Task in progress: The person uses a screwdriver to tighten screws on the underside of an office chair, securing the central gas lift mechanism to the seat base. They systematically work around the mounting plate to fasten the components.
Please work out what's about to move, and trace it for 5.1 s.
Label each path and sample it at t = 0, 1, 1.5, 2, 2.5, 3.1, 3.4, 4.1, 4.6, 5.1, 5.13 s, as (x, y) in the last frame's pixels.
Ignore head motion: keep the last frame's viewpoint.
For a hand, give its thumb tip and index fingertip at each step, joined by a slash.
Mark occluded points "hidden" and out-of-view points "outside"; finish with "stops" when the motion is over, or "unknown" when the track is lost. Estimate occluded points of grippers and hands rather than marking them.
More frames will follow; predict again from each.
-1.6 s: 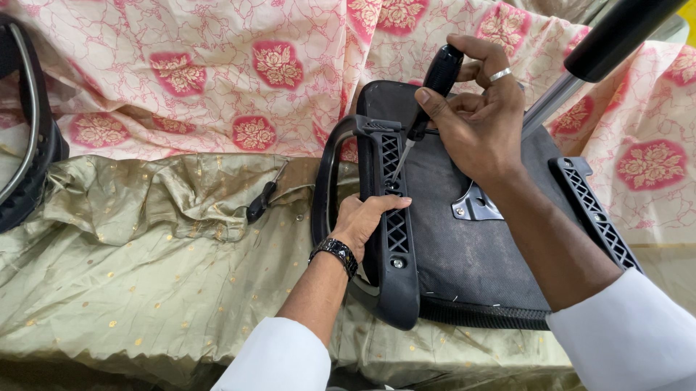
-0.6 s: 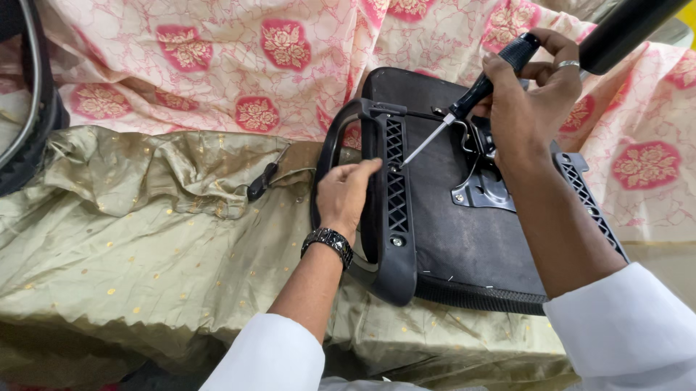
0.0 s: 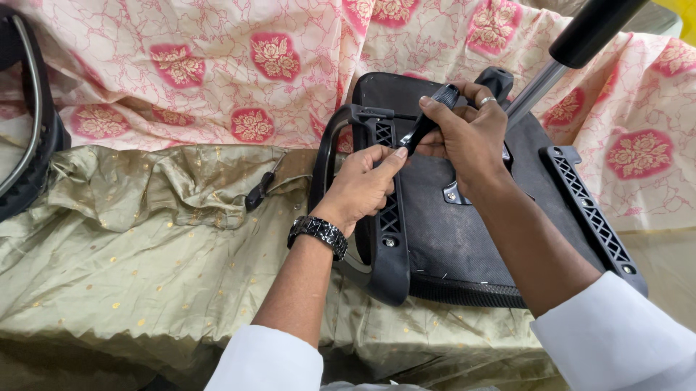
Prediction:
large black-handled screwdriver: (419, 129) (447, 147) (530, 178) (557, 207) (534, 177) (544, 182) (565, 178) (588, 153) (564, 148) (554, 150) (553, 151)
left hand: (405, 150)/(404, 167) (441, 162)/(442, 181) (495, 211)/(489, 206) (508, 175)/(487, 177) (490, 166)/(469, 173) (492, 165)/(468, 170) (487, 165)/(471, 165) (479, 170)/(470, 164) stops
right hand: (428, 100)/(450, 88) (454, 144)/(466, 120) (554, 159)/(548, 160) (555, 184)/(547, 182) (538, 182)/(532, 168) (548, 188)/(532, 171) (563, 165)/(553, 166) (591, 146)/(594, 149) (569, 141)/(571, 146) (562, 142)/(563, 149) (562, 141)/(562, 149)

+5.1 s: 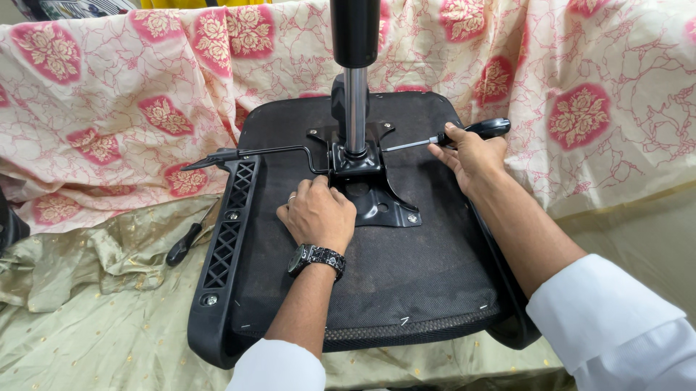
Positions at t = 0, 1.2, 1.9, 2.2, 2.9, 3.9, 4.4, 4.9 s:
right hand: (450, 127)/(462, 132) (481, 117)/(502, 122) (482, 122)/(510, 120) (480, 119)/(507, 120) (479, 117)/(507, 119) (477, 117)/(509, 117) (474, 122)/(504, 118) (470, 124)/(504, 116)

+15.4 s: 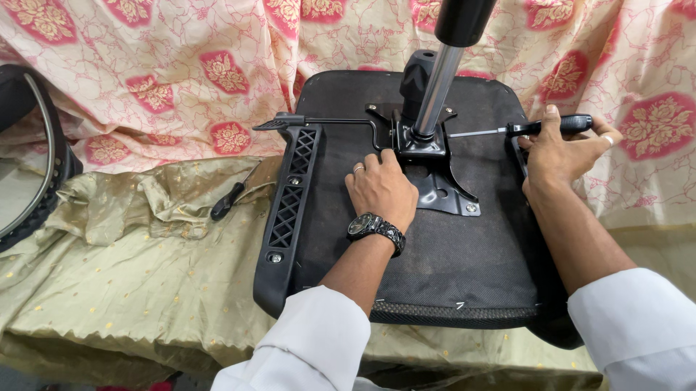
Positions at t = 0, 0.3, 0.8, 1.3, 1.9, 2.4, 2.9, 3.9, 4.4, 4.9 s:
right hand: (553, 105)/(587, 119) (552, 120)/(589, 118) (559, 115)/(593, 119) (555, 116)/(589, 123) (558, 116)/(595, 121) (548, 113)/(587, 114) (561, 117)/(589, 115) (556, 119)/(585, 117) (556, 115)/(588, 117) (550, 113)/(588, 116)

